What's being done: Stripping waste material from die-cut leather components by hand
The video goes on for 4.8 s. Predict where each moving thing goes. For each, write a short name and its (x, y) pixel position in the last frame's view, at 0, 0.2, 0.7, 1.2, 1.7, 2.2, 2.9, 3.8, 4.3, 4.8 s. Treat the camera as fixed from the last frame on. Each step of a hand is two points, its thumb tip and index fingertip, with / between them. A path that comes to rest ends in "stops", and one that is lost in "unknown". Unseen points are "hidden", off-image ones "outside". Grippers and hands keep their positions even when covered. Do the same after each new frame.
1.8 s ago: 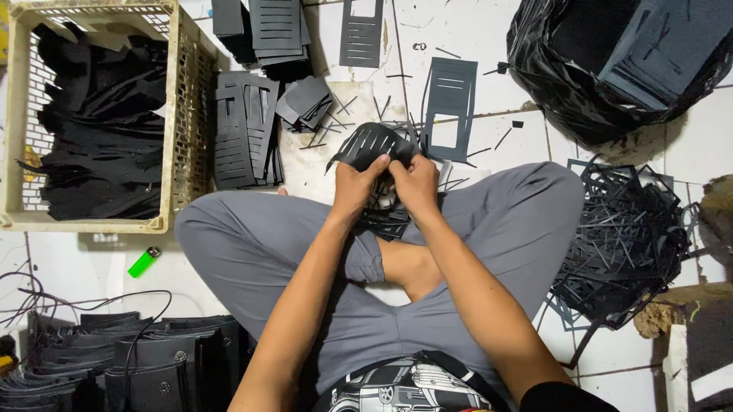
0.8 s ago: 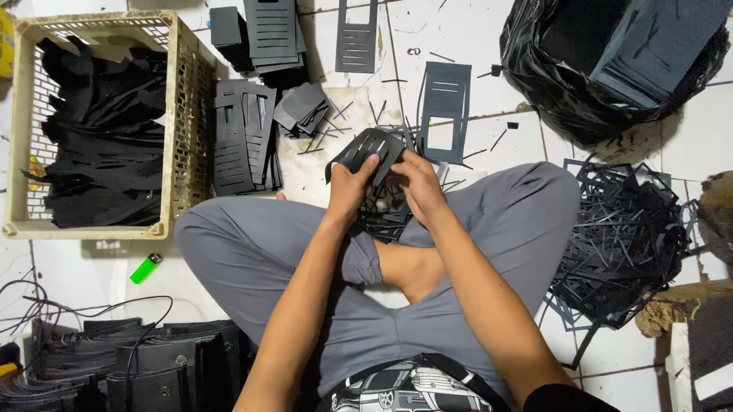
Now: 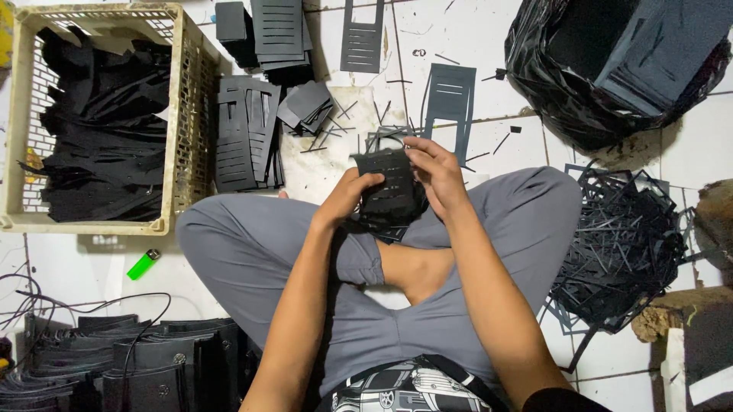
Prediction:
black slotted leather panel: (386, 183) (383, 181) (385, 164) (264, 135) (241, 131) stops
black slotted leather panel with blue-grey back: (448, 112) (448, 112) (448, 112) (448, 112) (448, 112) (446, 119) (454, 136) (389, 176) (399, 203) (398, 215)
left hand: (380, 178)/(384, 185) (372, 184)/(376, 188) (356, 167)/(364, 156) (217, 147)/(206, 123) (240, 144)/(242, 131) (374, 171)/(381, 163) (379, 168)/(374, 138) (373, 159)/(377, 175) (390, 183)/(387, 192) (402, 203)/(395, 217)
right hand: (411, 156)/(406, 140) (412, 158)/(411, 138) (407, 158)/(411, 133) (286, 141)/(291, 108) (372, 180)/(365, 170) (451, 160)/(473, 148) (472, 122)/(484, 100) (407, 153)/(406, 174) (403, 157)/(405, 157) (394, 170)/(399, 180)

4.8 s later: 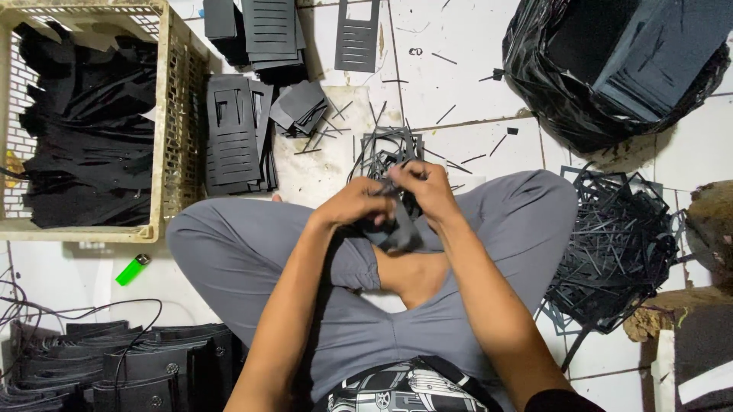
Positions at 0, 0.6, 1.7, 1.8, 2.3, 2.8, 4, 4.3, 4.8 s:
black slotted leather panel with blue-grey back: (394, 217) (384, 190) (374, 166) (350, 149) (396, 169) (390, 173) (385, 179) (382, 175) (383, 182)
left hand: (398, 206)/(390, 220) (365, 151)/(378, 166) (360, 154)/(362, 164) (329, 143)/(339, 156) (378, 170)/(371, 188) (379, 168)/(378, 170) (378, 168)/(373, 165) (381, 172)/(378, 168) (375, 168)/(375, 172)
right hand: (389, 172)/(395, 182) (396, 170)/(399, 184) (388, 184)/(393, 203) (386, 196)/(384, 200) (417, 156)/(409, 147) (398, 173)/(396, 164) (389, 175)/(390, 166) (389, 175)/(392, 179) (388, 178)/(387, 173)

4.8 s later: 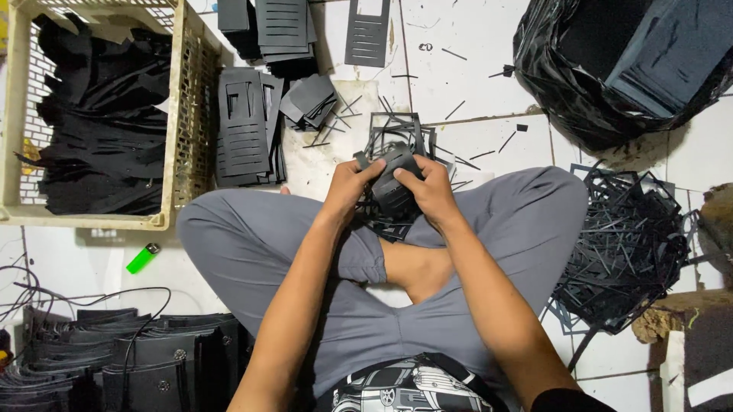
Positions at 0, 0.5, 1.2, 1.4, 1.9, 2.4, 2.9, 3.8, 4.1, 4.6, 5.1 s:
black slotted leather panel with blue-grey back: (391, 177) (388, 169) (390, 171) (390, 166) (389, 160) (387, 154) (387, 163) (388, 168) (407, 165) stops
left hand: (383, 163)/(382, 168) (385, 162)/(383, 164) (390, 169)/(385, 161) (390, 169)/(386, 162) (388, 168)/(386, 164) (383, 162)/(383, 158) (376, 153)/(374, 150) (375, 154)/(375, 154) (399, 178)/(391, 158) (392, 174)/(389, 159) (390, 168)/(387, 157)
right hand: (395, 173)/(394, 169) (389, 177)/(393, 178) (397, 175)/(399, 179) (386, 179)/(395, 178) (396, 173)/(403, 182) (400, 166)/(400, 179) (411, 163)/(400, 153) (392, 173)/(396, 162) (403, 164)/(411, 156) (398, 167)/(408, 164) (406, 160)/(416, 165)

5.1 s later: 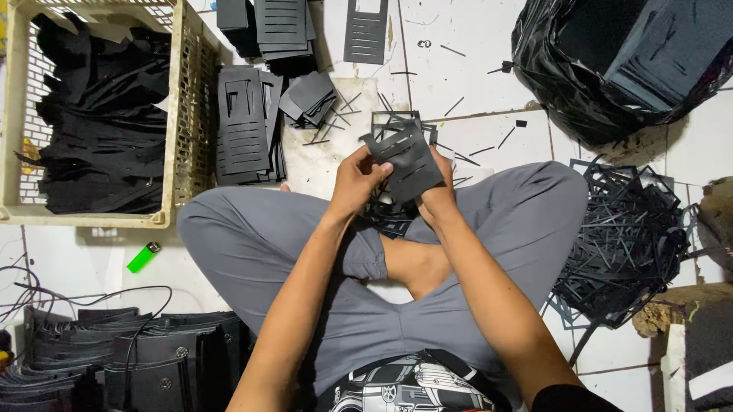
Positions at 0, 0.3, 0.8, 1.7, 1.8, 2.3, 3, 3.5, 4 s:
black slotted leather panel with blue-grey back: (404, 159) (406, 160) (405, 162) (399, 162) (399, 165) (393, 163) (393, 163) (396, 163) (366, 134)
left hand: (391, 165)/(387, 155) (388, 167)/(387, 161) (388, 166)/(387, 164) (386, 161)/(383, 160) (385, 160)/(381, 159) (392, 165)/(387, 166) (383, 154)/(381, 152) (385, 157)/(383, 160) (355, 139)/(355, 144)
right hand: (407, 158)/(416, 162) (405, 159)/(418, 168) (393, 169)/(409, 157) (421, 160)/(415, 165) (429, 150)/(415, 164) (398, 167)/(402, 170) (413, 158)/(405, 148) (403, 157)/(401, 158) (424, 148)/(415, 168)

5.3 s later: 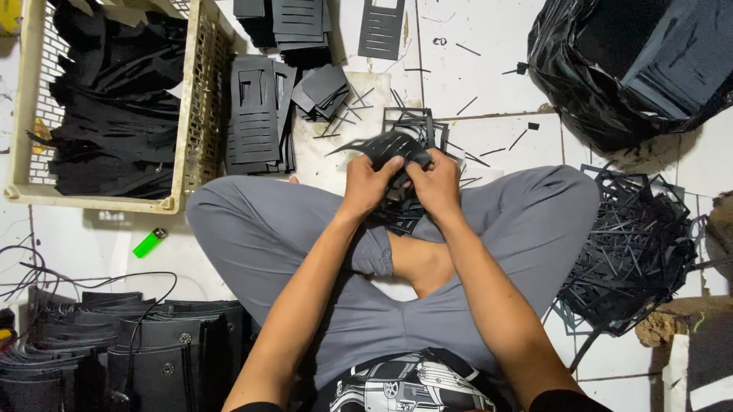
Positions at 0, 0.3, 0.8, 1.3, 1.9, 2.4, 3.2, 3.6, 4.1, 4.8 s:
black slotted leather panel with blue-grey back: (387, 151) (391, 150) (386, 148) (398, 167) (258, 98) (260, 113) stops
bunch of leather offcut strips: (403, 189) (403, 189) (403, 189) (403, 189) (403, 189) (403, 189) (442, 150) outside (687, 249) (633, 243)
left hand: (401, 162)/(395, 168) (399, 159)/(397, 159) (388, 154)/(390, 159) (393, 182)/(387, 176) (239, 112)/(210, 79) (305, 134)/(301, 123) (409, 154)/(402, 145) (642, 179)/(639, 146) (656, 243)/(657, 224) (473, 221)/(474, 199)
right hand: (410, 167)/(411, 168) (413, 165)/(409, 154) (425, 160)/(417, 160) (414, 163)/(417, 141) (286, 141)/(289, 102) (413, 151)/(416, 142) (408, 152)/(414, 140) (637, 168)/(661, 145) (697, 284)/(715, 286) (604, 253)/(599, 243)

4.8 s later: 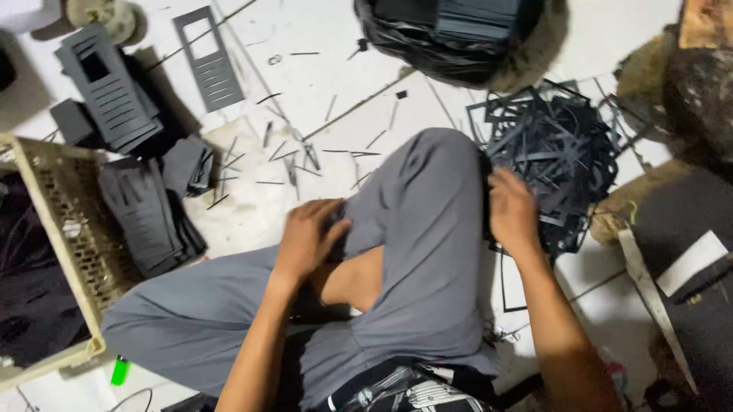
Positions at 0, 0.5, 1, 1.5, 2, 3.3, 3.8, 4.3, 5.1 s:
stack of blue-grey leather sheets: (476, 17) (476, 17) (476, 17) (476, 17) (456, 18) outside (408, 119) (286, 119) (309, 116)
left hand: (351, 223)/(346, 200) (292, 221)/(287, 198) (285, 196)/(283, 182) (430, 55)/(422, 18) (445, 38)/(406, 58) outside/(433, 1) (410, 153)/(370, 120) (312, 165)/(265, 140) (300, 156)/(292, 148)
right hand: (497, 190)/(489, 183) (303, 179)/(292, 175) (341, 136)/(336, 117) (490, 52)/(498, 23) (471, 42)/(484, 65) (558, 14)/(517, 45) (404, 122)/(417, 119) (306, 146)/(310, 123) (344, 120)/(351, 115)

